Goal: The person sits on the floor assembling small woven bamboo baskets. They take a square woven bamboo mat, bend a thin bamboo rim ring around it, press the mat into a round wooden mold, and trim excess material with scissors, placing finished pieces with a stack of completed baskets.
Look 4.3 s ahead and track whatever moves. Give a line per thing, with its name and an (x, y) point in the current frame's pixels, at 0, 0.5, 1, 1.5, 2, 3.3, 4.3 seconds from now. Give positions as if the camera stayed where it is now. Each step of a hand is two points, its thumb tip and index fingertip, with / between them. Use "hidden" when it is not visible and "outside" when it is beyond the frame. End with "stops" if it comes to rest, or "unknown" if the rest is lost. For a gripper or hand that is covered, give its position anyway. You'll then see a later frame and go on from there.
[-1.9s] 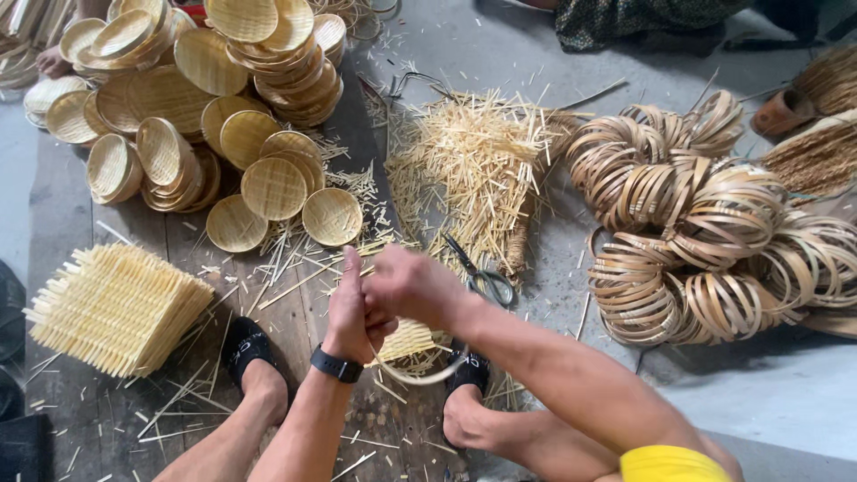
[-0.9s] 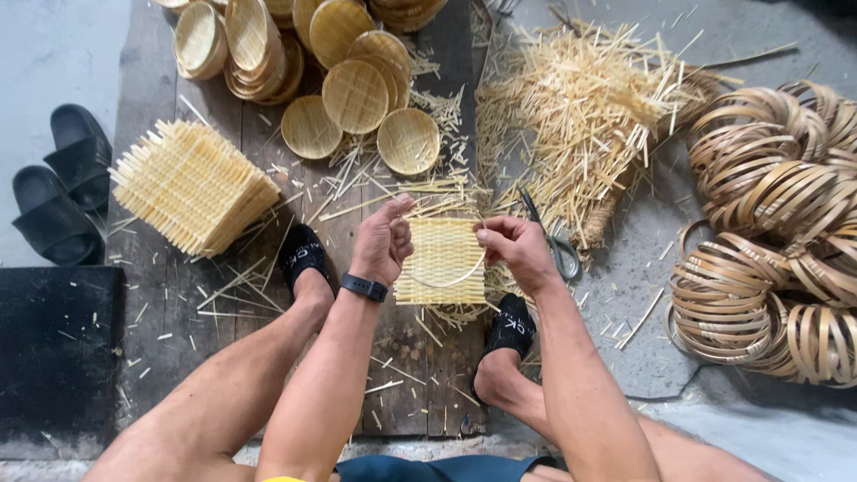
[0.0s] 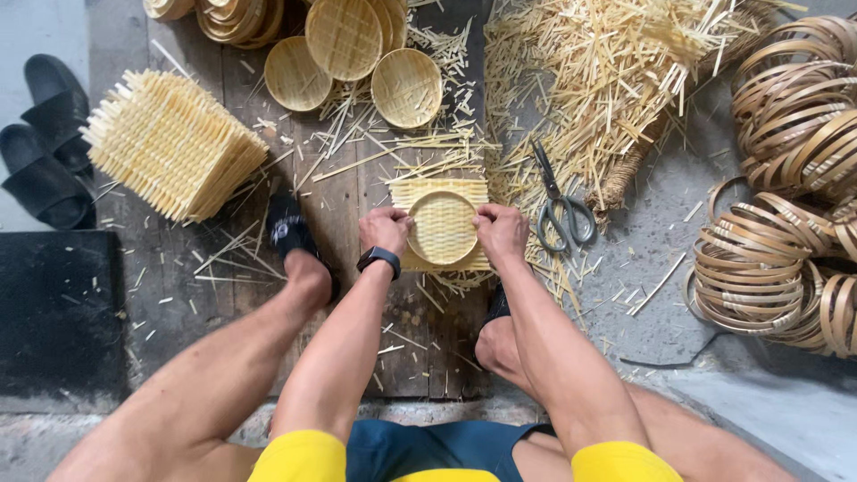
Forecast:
thin bamboo rim ring: (442, 228) (444, 229) (444, 231) (450, 236) (455, 241) (445, 228) hidden
woven bamboo mat: (441, 225) (441, 225) (441, 225) (441, 225) (453, 230) (448, 231) (452, 212)
left hand: (408, 218)/(404, 213) (413, 221)/(407, 215) (411, 223)/(407, 217) (444, 204)/(443, 195) (455, 199)/(455, 199) (425, 188)/(423, 189) (454, 241)/(436, 203)
right hand: (477, 218)/(477, 212) (478, 219)/(481, 213) (479, 223)/(483, 216) (457, 248)/(458, 269) (450, 269)/(447, 287) (728, 252)/(739, 246) (542, 240)/(563, 224)

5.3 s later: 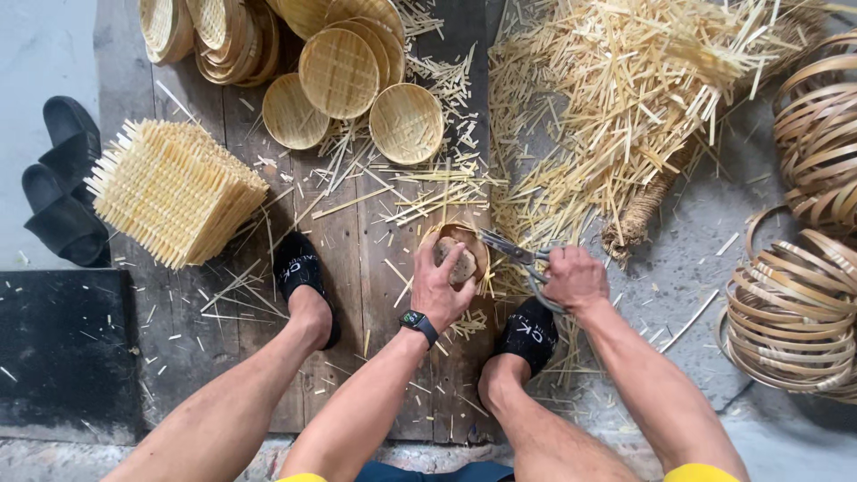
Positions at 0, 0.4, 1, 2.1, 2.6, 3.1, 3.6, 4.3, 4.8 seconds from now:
woven bamboo mat: (453, 260) (455, 263) (448, 261) (452, 262) (453, 260) (452, 261) (446, 262) (452, 275) (451, 279)
round wooden mold: (455, 260) (457, 263) (450, 260) (455, 262) (456, 263) (456, 263) (450, 265) (455, 278) (452, 282)
metal scissors: (525, 257) (524, 258) (532, 259) (514, 251) (510, 255) (508, 252) (507, 249) (531, 246) (569, 235)
left hand: (472, 282)/(462, 244) (467, 287)/(470, 251) (461, 282)/(440, 238) (468, 289)/(473, 254) (452, 294)/(476, 269) (460, 283)/(456, 238) (440, 287)/(466, 252) (445, 302)/(475, 281) (443, 257)/(435, 242)
right hand: (545, 265)/(557, 260) (547, 262)/(556, 257) (549, 267)/(564, 259) (538, 268)/(555, 261) (532, 272)/(551, 259) (540, 266)/(549, 260) (538, 256)/(548, 254) (533, 269)/(558, 260) (551, 276)/(579, 251)

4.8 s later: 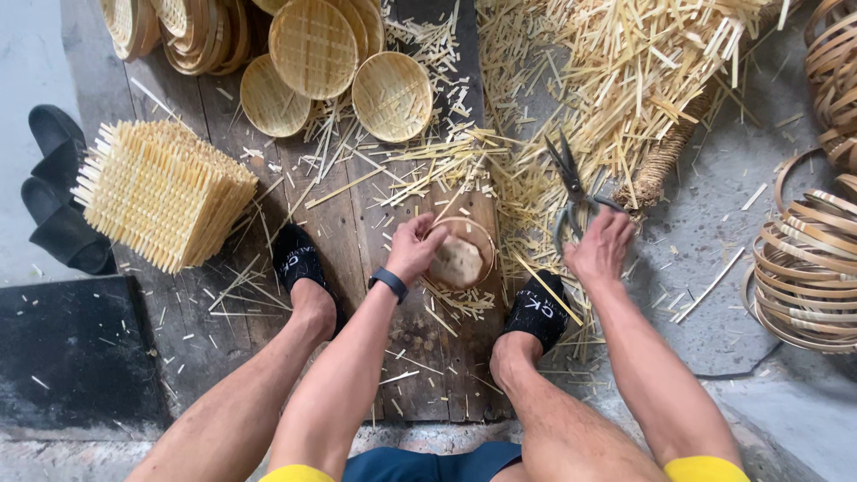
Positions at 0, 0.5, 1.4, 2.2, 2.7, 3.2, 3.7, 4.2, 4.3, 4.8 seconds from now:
thin bamboo rim ring: hidden (469, 262) (462, 257) (452, 246) (446, 238) (393, 87) (388, 95) stops
woven bamboo mat: (458, 253) (469, 266) (462, 257) (452, 246) (446, 238) (397, 90) (388, 95) stops
round wooden mold: (458, 257) (469, 278) (460, 257) (479, 240) (496, 245) (515, 240) (468, 240) (451, 226) stops
woven bamboo mat: (151, 191) (151, 191) (151, 191) (151, 191) (151, 191) (151, 191) (151, 191) (151, 191) (137, 163) (149, 172)
left hand: (446, 231)/(437, 217) (460, 240)/(460, 230) (437, 275)/(442, 267) (460, 223)/(459, 216) (431, 193)/(435, 218) (350, 22)/(373, 25) (443, 226)/(448, 225) (231, 194)/(181, 171) (219, 203)/(172, 186) (168, 207)/(145, 217)
right hand: (562, 242)/(592, 213) (497, 253)/(498, 250) (490, 269)/(486, 274) (468, 264)/(491, 261) (500, 262)/(502, 248) (525, 249)/(520, 242) (495, 232)/(491, 223) (479, 235)/(472, 229) (476, 238)/(469, 232) (500, 242)/(487, 244)

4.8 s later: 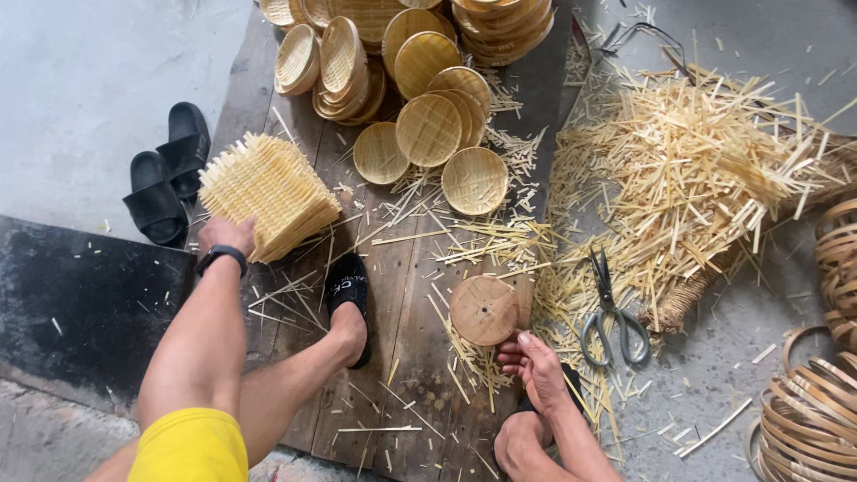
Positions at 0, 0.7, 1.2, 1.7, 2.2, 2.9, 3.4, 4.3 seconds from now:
woven bamboo mat: (260, 190) (372, 185) (490, 318) (490, 337) (498, 336) stops
bundle of bamboo rings: (810, 418) (810, 418) (810, 418) (810, 418) (810, 418) outside outside outside
left hand: (256, 221)/(233, 223) (334, 214)/(321, 208) (448, 319)/(443, 311) (429, 328)/(417, 308) (375, 305)/(356, 288) (361, 306)/(346, 292) (358, 310)/(347, 297) (492, 339)/(496, 329)
right hand: (525, 339)/(512, 337) (541, 328)/(523, 319) (514, 326)/(517, 318) (547, 341)/(567, 333) (704, 429)/(718, 420) (718, 460)/(735, 462) (704, 471)/outside (676, 441)/(663, 433)

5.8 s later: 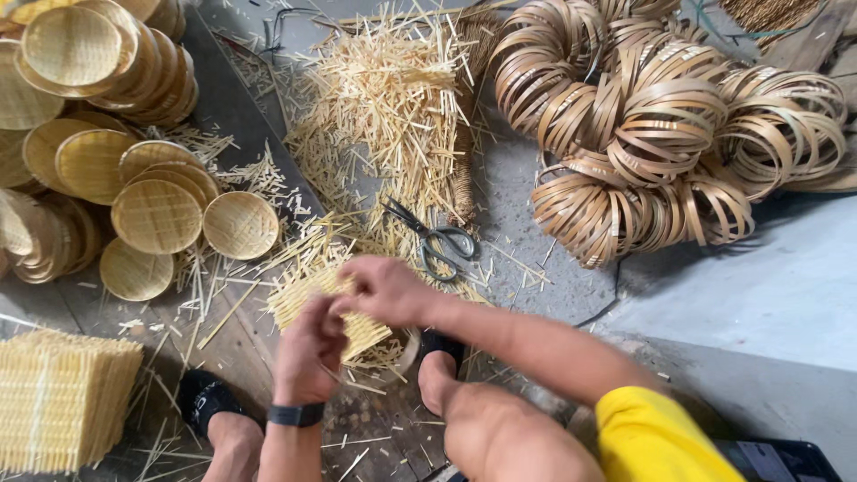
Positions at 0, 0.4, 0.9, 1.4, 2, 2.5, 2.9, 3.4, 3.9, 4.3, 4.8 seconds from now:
thin bamboo rim ring: (371, 345) (358, 315) (321, 306) (326, 295) (337, 303) (338, 301) (342, 302) (340, 306) (356, 305) (352, 306) (348, 308)
left hand: (296, 289)/(319, 306) (287, 283)/(297, 305) (268, 272)/(266, 296) (281, 291)/(279, 291) (304, 313)/(298, 311) (307, 312)/(298, 310) (307, 314)/(299, 311) (311, 317)/(302, 314) (333, 276)/(334, 272) (335, 272)/(334, 275) (330, 272)/(324, 271)
right hand: (338, 292)/(342, 289) (347, 255)/(353, 282) (314, 247)/(340, 278) (350, 267)/(354, 262) (365, 280)/(365, 273) (363, 279)/(363, 272) (368, 279)/(369, 272) (365, 276)/(368, 271) (363, 334)/(370, 348) (362, 277)/(368, 277) (349, 253)/(357, 261)

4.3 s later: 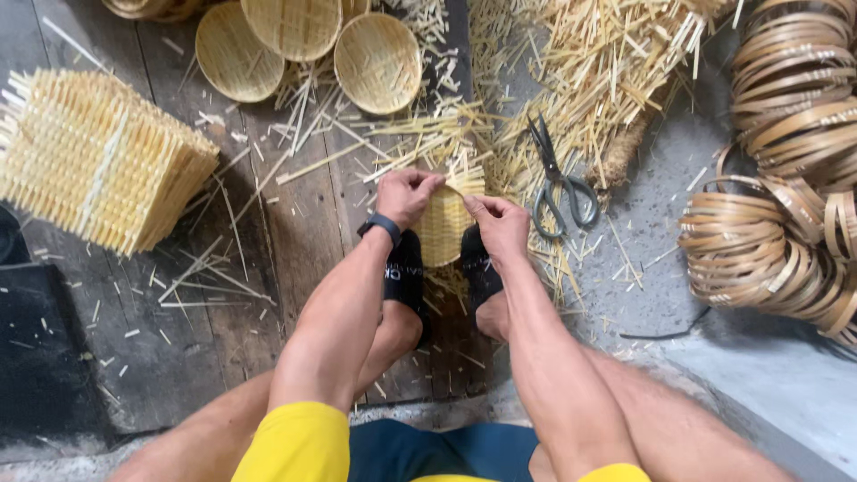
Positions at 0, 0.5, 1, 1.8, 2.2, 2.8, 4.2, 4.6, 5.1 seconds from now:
metal scissors: (556, 181) (556, 181) (556, 181) (542, 170) (542, 196) (503, 273) (505, 212) (507, 212) (496, 207)
woven bamboo mat: (442, 221) (438, 221) (423, 223) (429, 206) (433, 202) (441, 205) (442, 207) (431, 208) (439, 211)
thin bamboo rim ring: (441, 222) (435, 222) (422, 224) hidden hidden hidden hidden hidden hidden
left hand: (439, 178)/(434, 179) (434, 175)/(425, 169) (398, 189)/(395, 197) (419, 246)/(423, 233) (437, 226)/(438, 180) (461, 232)/(446, 200) (447, 240)/(457, 213) (450, 238)/(428, 193) (439, 242)/(445, 197)
right hand: (469, 200)/(472, 202) (469, 168)/(469, 178) (406, 181)/(420, 186) (543, 211)/(558, 194) (540, 226)/(548, 214) (485, 262)/(494, 279) (517, 225)/(539, 214) stops

